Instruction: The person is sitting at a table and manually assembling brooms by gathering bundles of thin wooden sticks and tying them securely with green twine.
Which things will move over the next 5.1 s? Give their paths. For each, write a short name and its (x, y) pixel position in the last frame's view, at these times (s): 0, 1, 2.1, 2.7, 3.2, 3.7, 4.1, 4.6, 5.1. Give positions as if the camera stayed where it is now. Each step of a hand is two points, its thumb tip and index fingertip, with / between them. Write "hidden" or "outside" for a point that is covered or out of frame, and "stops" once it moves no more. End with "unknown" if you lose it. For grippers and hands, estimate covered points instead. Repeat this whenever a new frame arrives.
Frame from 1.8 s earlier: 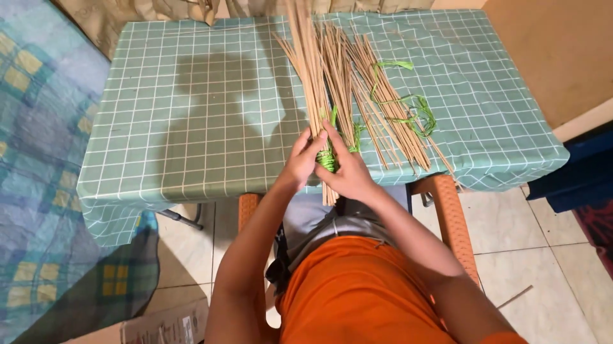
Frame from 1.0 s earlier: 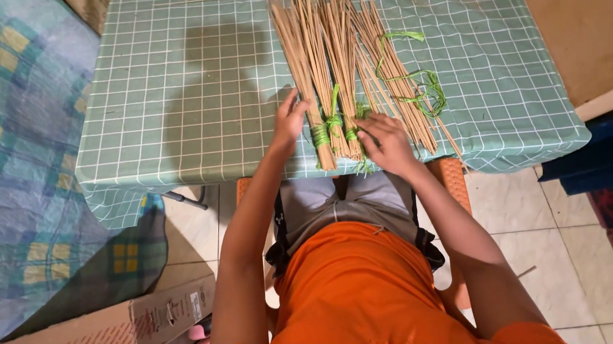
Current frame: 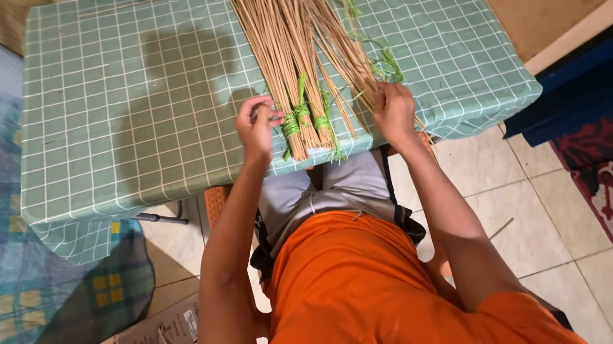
untied bunch of thin wooden sticks: (347, 53) (360, 72) (291, 84) (290, 86) (267, 90) (281, 74) (276, 71) (275, 73) (252, 80)
left hand: (266, 106)/(267, 100) (284, 109)/(287, 106) (283, 72)/(295, 82) (291, 111)/(303, 119) (266, 108)/(277, 117) (285, 104)/(296, 108) (277, 88)/(287, 87) (281, 99)/(303, 113) (270, 114)/(286, 126)
right hand: (377, 94)/(377, 88) (396, 75)/(400, 61) (329, 175)/(321, 165) (328, 157)/(334, 148) (363, 116)/(370, 115) (388, 104)/(387, 104) (331, 143)/(331, 145) (347, 110)/(343, 104) (389, 79)/(387, 76)

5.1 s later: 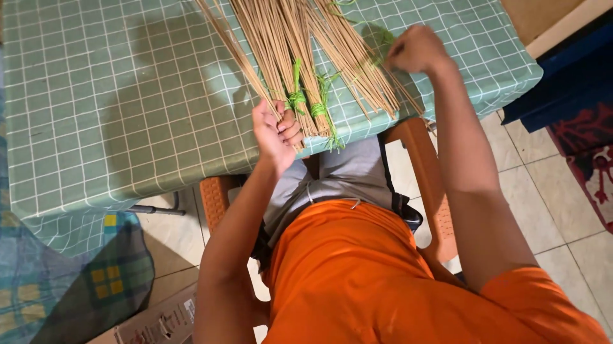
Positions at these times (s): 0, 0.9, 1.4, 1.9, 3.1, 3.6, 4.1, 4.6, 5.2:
untied bunch of thin wooden sticks: (244, 65) (261, 66) (262, 61) (275, 74) (268, 68) (261, 64) (251, 67) (257, 72) (256, 76)
loose green twine: (381, 46) (402, 34) stops
left hand: (265, 101)/(281, 113) (270, 94)/(288, 107) (289, 94)/(293, 106) (279, 105)/(304, 117) (278, 107)/(294, 123) (271, 106)/(287, 117) (265, 100)/(281, 110) (278, 101)/(292, 95) (254, 98)/(283, 111)
right hand: (386, 63)/(384, 60) (378, 87)/(378, 77) (364, 91)/(364, 92) (310, 154)/(312, 145) (354, 111)/(369, 120) (395, 90)/(396, 94) (417, 71)/(414, 73) (338, 131)/(332, 130) (309, 185)/(304, 149)

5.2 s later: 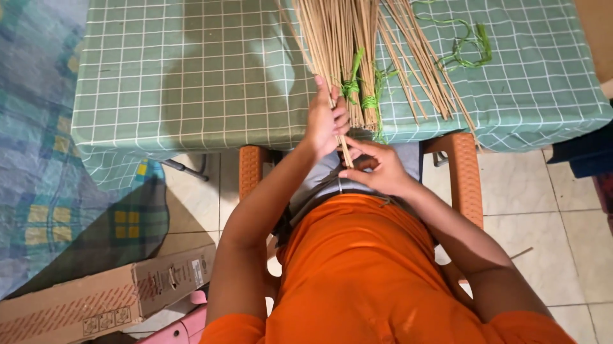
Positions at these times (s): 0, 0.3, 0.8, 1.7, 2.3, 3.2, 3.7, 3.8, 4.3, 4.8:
untied bunch of thin wooden sticks: (321, 57) (330, 57) (337, 60) (340, 55) (333, 54) (331, 52) (329, 60) (329, 61) (356, 61) (342, 51)
left hand: (313, 78)/(337, 97) (329, 85)/(345, 100) (335, 91)/(353, 114) (339, 94)/(350, 116) (332, 92)/(346, 113) (340, 86)/(353, 104) (319, 82)/(349, 97) (320, 83)/(344, 103) (347, 93)/(361, 121) (339, 89)/(352, 112)
right hand: (343, 174)/(348, 138) (346, 178)/(352, 146) (351, 157)/(360, 154) (422, 113)/(433, 94) (444, 98)/(441, 93) (404, 133)/(408, 136) (344, 180)/(340, 157) (344, 176)/(342, 156) (351, 160)/(364, 158) (417, 111)/(433, 101)

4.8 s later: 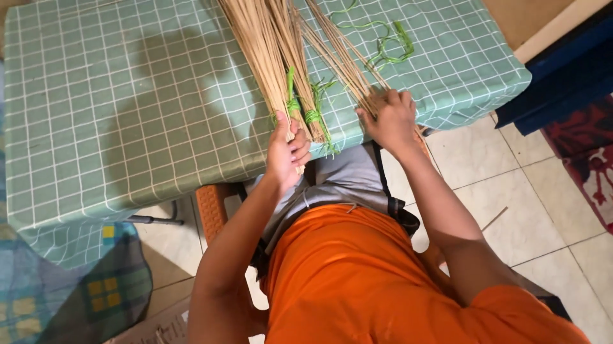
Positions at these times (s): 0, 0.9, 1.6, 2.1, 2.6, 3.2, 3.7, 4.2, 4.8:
untied bunch of thin wooden sticks: (268, 76) (269, 80) (260, 82) (269, 83) (288, 87) (305, 87) (289, 85) (245, 77) (209, 57)
left hand: (276, 112)/(295, 130) (280, 110)/(298, 115) (260, 109)/(288, 124) (272, 116)/(296, 131) (289, 122)/(312, 136) (303, 128)/(323, 147) (289, 123)/(307, 143) (250, 110)/(270, 126) (252, 119)/(267, 127)
right hand: (360, 112)/(372, 99) (342, 145)/(345, 148) (300, 189)/(300, 178) (313, 204)/(307, 165) (316, 175)/(327, 163) (295, 109)/(298, 119) (335, 78)/(329, 83) (345, 101)/(337, 106) (291, 158)/(293, 161)

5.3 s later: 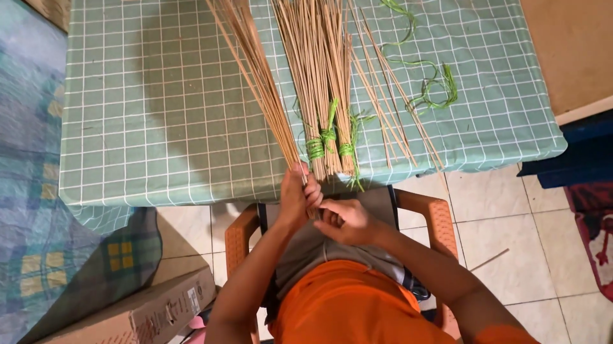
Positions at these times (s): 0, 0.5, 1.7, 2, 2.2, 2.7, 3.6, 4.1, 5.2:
untied bunch of thin wooden sticks: (268, 100) (279, 122) (258, 143) (259, 138) (257, 133) (270, 133) (269, 105) (280, 129) (269, 130)
left hand: (293, 164)/(307, 170) (298, 177)/(314, 185) (276, 181)/(292, 188) (279, 180)/(295, 187) (279, 178)/(294, 186) (287, 178)/(301, 186) (294, 172)/(307, 181) (304, 176)/(319, 183) (280, 164)/(298, 171)
right hand: (316, 224)/(317, 214) (327, 250)/(322, 222) (365, 239)/(374, 246) (399, 175)/(413, 154) (403, 170)/(405, 162) (419, 166)/(416, 165) (412, 185)/(411, 193) (370, 216)/(372, 225) (369, 186)/(369, 189)

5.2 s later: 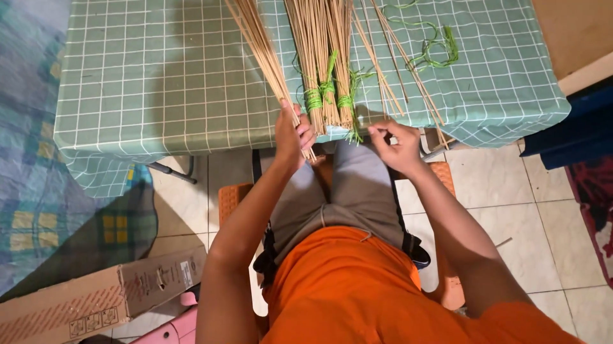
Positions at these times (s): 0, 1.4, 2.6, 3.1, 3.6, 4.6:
untied bunch of thin wooden sticks: (269, 65) (268, 71) (261, 69) (261, 70) (264, 72) (254, 75)
left hand: (279, 102)/(298, 113) (275, 99)/(292, 110) (270, 98)/(286, 110) (269, 99)/(286, 111) (271, 99)/(288, 111) (265, 97)/(279, 111)
right hand: (368, 128)/(368, 130) (373, 126)/(371, 127) (375, 124)/(374, 125) (374, 125)/(372, 126) (370, 137)/(371, 105) (374, 117)/(367, 93)

